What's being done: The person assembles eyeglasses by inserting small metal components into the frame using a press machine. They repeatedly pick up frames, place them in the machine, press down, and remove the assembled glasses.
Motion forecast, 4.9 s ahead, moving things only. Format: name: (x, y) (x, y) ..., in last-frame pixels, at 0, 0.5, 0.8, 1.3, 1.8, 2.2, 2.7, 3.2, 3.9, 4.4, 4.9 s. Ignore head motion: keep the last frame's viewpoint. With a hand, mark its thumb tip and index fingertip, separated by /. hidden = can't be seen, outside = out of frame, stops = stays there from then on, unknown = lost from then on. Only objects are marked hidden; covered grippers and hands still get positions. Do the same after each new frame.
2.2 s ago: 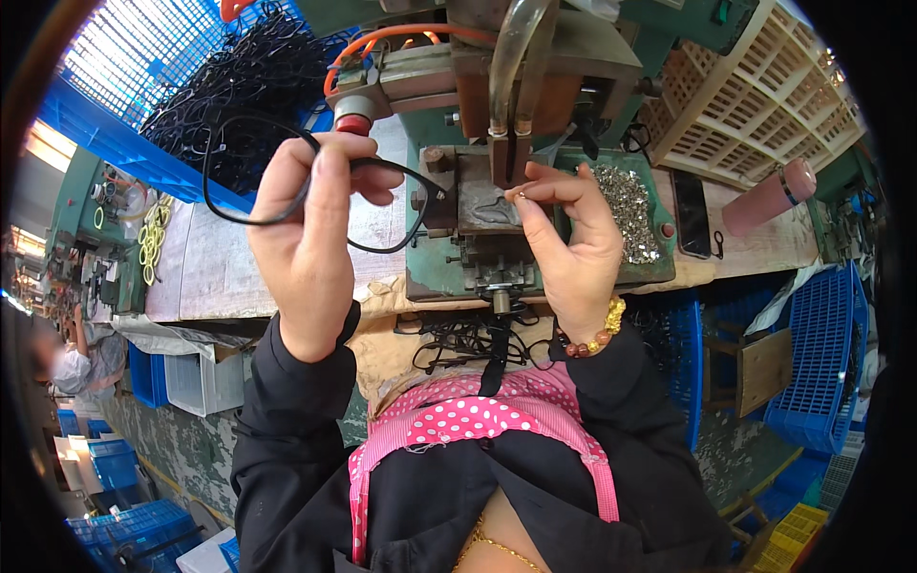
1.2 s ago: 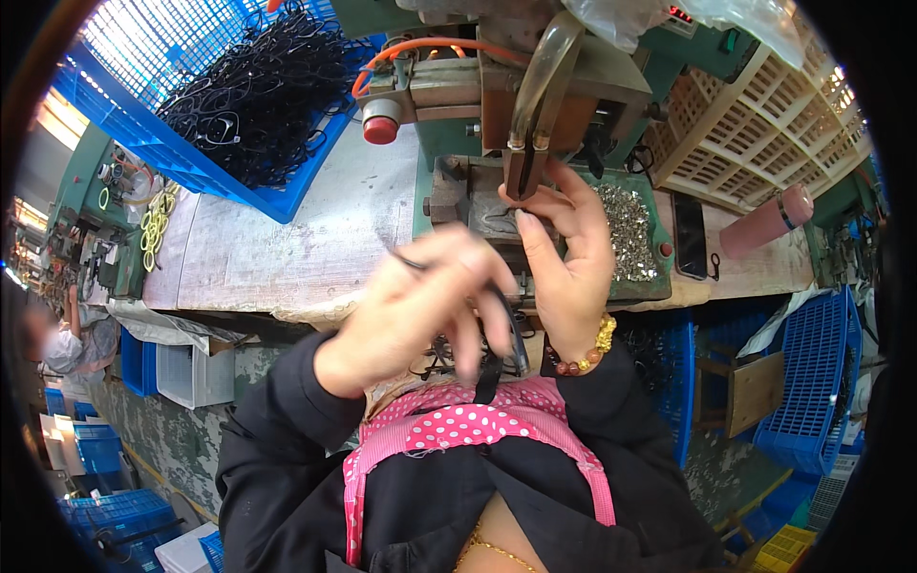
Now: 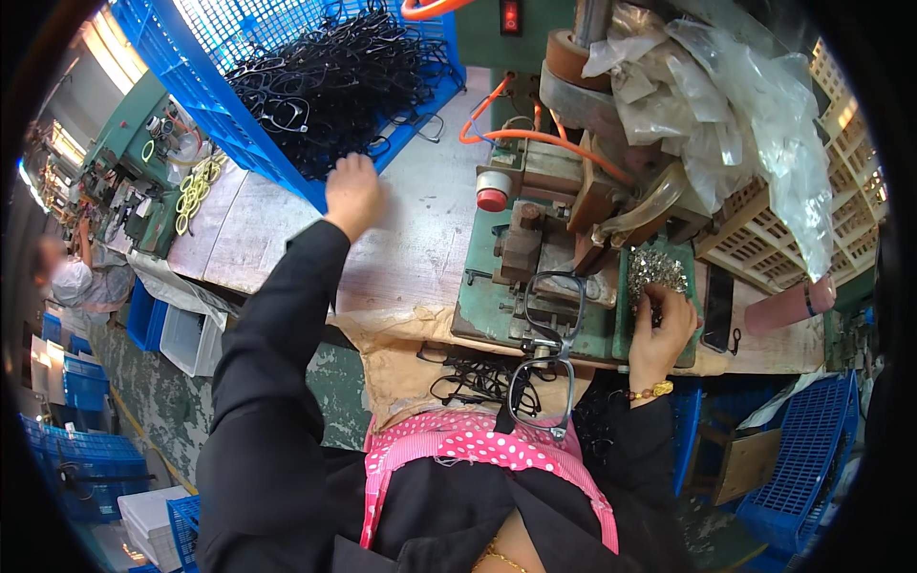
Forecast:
black eyeglass frame: hidden hidden (403, 190) (397, 246) (454, 261) (479, 220) (456, 176) (544, 348) (547, 349) stops
left hand: (384, 183)/(367, 170) (350, 143)/(346, 147) (401, 182)/(396, 186) (374, 210)/(391, 233) (414, 184)/(452, 218) (440, 136)/(479, 172) (442, 129)/(486, 174) (563, 326)/(574, 377) (544, 320)/(549, 364) (369, 211)/(364, 205) (381, 293)/(385, 278)
right hand: (649, 298)/(648, 290) (651, 302)/(651, 296) (652, 304)/(654, 297) (651, 303)/(654, 293) (571, 271)/(597, 252) (571, 264)/(606, 240) (581, 263)/(611, 235) (634, 287)/(646, 263) (646, 307)/(651, 302) (647, 310)/(651, 305) (655, 315)/(659, 310)

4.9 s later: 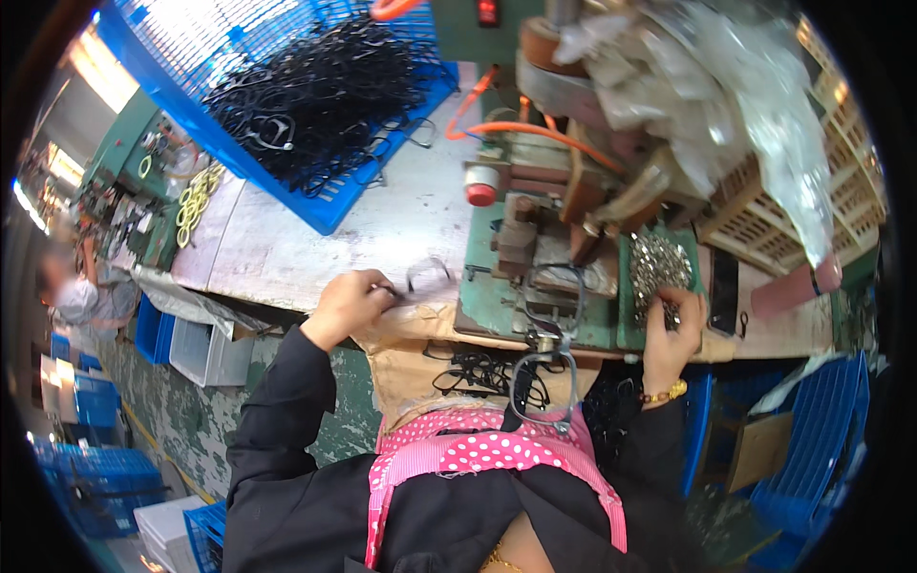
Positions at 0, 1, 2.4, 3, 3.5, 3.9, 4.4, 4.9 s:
black eyeglass frame: (404, 286) (416, 192) (551, 345) (551, 345) (551, 345) (551, 345) hidden hidden
black eyeglass frame: hidden hidden hidden (407, 259) (363, 272) (356, 281) (417, 178) (541, 343)
left hand: (382, 294)/(385, 279) (446, 168)/(463, 171) (428, 205)/(425, 202) (415, 258)/(406, 265) (357, 234)/(358, 244) (356, 265)/(377, 281) (466, 183)/(473, 174) (547, 354)/(582, 329)
right hand: (659, 301)/(664, 297) (570, 256)/(603, 223) (649, 288)/(650, 281) (653, 294)/(650, 280) (648, 292)/(645, 285) (645, 290)/(647, 280) (576, 255)/(604, 225) (609, 263)/(624, 229)

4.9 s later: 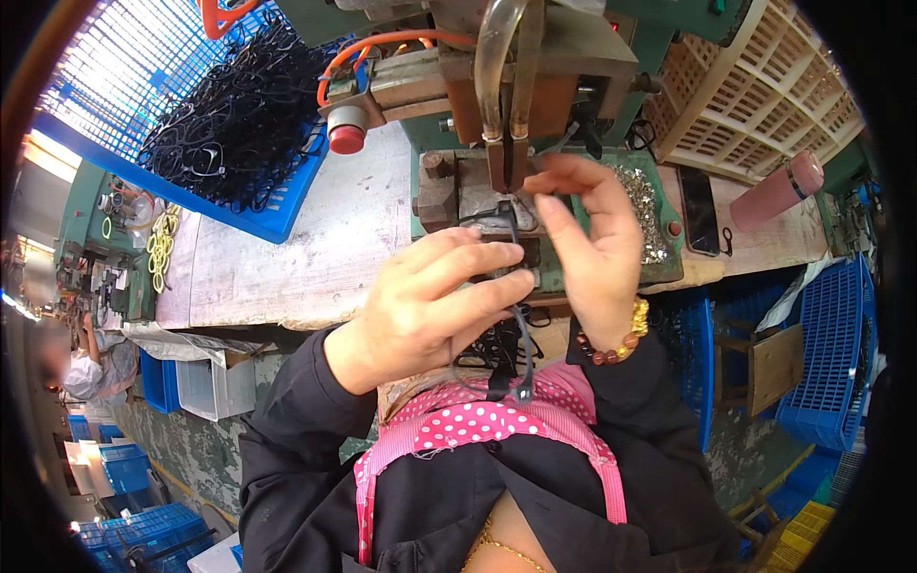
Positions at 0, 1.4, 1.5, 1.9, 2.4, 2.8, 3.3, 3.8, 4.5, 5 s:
black eyeglass frame: hidden hidden hidden hidden (310, 199) (319, 228) (300, 240) (335, 164) (495, 315) (494, 300)
left hand: (497, 311)/(524, 277) (287, 214)/(273, 184) (282, 198)/(263, 172) (295, 200)/(289, 191) (316, 220)/(303, 200) (320, 242)/(316, 229) (286, 221)/(297, 219) (347, 183)/(355, 164) (511, 285)/(525, 332) (505, 274)/(531, 317)
right hand: (545, 201)/(553, 160) (626, 212)/(627, 205) (627, 213)/(628, 205) (625, 216)/(620, 206) (626, 213)/(623, 202) (658, 231)/(663, 222) (611, 212)/(610, 195) (516, 203)/(528, 176) (547, 199)/(550, 164) (642, 220)/(648, 195)

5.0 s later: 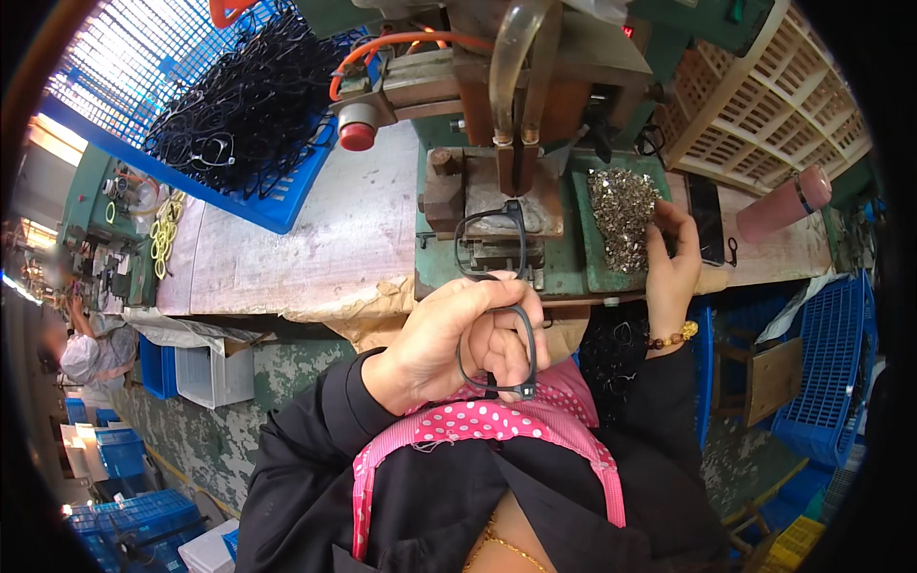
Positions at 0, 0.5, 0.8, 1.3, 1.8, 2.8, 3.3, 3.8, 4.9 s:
black eyeglass frame: hidden hidden hidden (321, 228) (336, 233) (500, 295) stops
black eyeglass frame: hidden hidden hidden (334, 206) (334, 206) (334, 206) (334, 206) (350, 215) (302, 232)
left hand: (508, 273)/(533, 317) (419, 218)/(429, 238) (306, 178)/(286, 172) (316, 208)/(316, 210) (372, 217)/(370, 198) (501, 310)/(526, 280) (500, 307)/(531, 272) (354, 234)/(360, 222) (310, 197)/(339, 183)
right hand: (647, 224)/(654, 199) (620, 220)/(623, 216) (626, 218)/(628, 211) (629, 220)/(627, 211) (570, 211)/(578, 188) (601, 198)/(619, 161) (612, 225)/(618, 217) (632, 218)/(633, 211) (600, 204)/(599, 189)

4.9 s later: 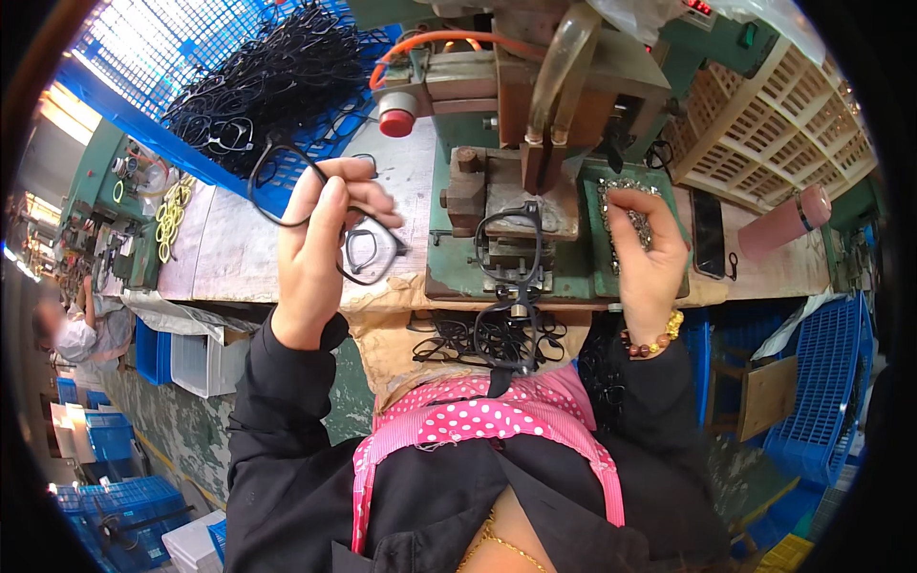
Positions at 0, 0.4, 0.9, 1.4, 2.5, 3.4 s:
black eyeglass frame: (327, 215) (357, 173) (503, 303) (510, 292) (476, 285) hidden
black eyeglass frame: (360, 251) (360, 251) (360, 251) (360, 251) (337, 243) (375, 168)
left hand: (338, 181)/(366, 171) (366, 127)/(424, 149) (508, 248)/(525, 294) (535, 274)/(548, 312) (336, 229)/(337, 237) (371, 130)/(408, 138)
right hand: (614, 213)/(613, 198) (536, 201)/(563, 161) (562, 209)/(580, 163) (633, 235)/(644, 215) (623, 205)/(622, 195) (538, 205)/(559, 170)

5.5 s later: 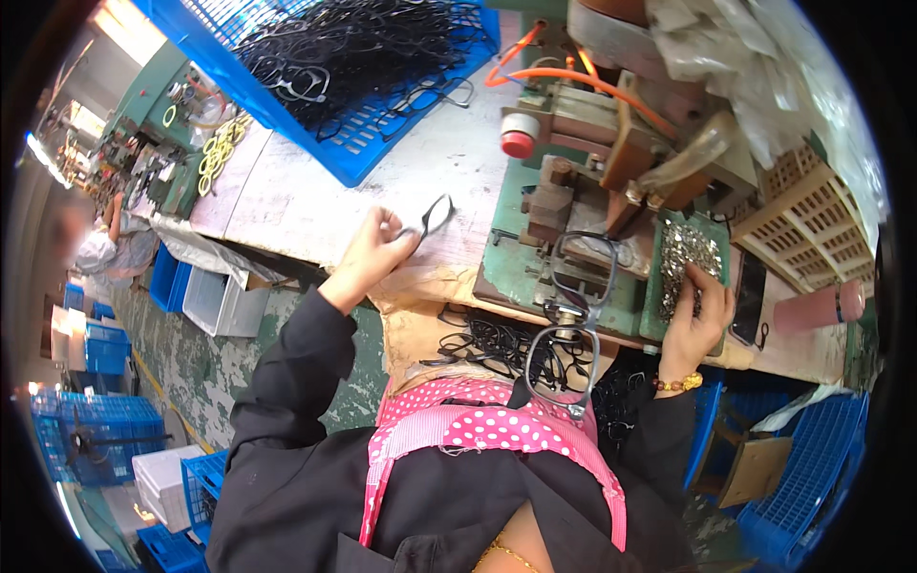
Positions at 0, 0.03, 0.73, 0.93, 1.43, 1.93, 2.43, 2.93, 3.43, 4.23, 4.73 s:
black eyeglass frame: (418, 226) (419, 236) (428, 170) (439, 137) (556, 315) (569, 316) (620, 287) (620, 287) hidden hidden hidden
black eyeglass frame: hidden hidden hidden hidden hidden hidden hidden (417, 152) (413, 160) (414, 201) (475, 138)
left hand: (417, 238)/(408, 237) (412, 245)/(403, 246) (493, 178)/(480, 158) (490, 145)/(485, 118) (568, 322)/(606, 300) (568, 334)/(611, 306) (426, 140)/(424, 102) (411, 171)/(409, 160) (415, 177)/(416, 178) (440, 210)/(442, 198) (506, 146)/(497, 130)
right hand: (691, 282)/(690, 270) (689, 282)/(689, 270) (632, 247)/(651, 221) (611, 235)/(647, 203) (670, 250)/(693, 218) (672, 280)/(681, 274) (691, 271)/(697, 265) (697, 273)/(705, 264) (694, 277)/(700, 266) (683, 276)/(686, 261) (614, 231)/(648, 201)

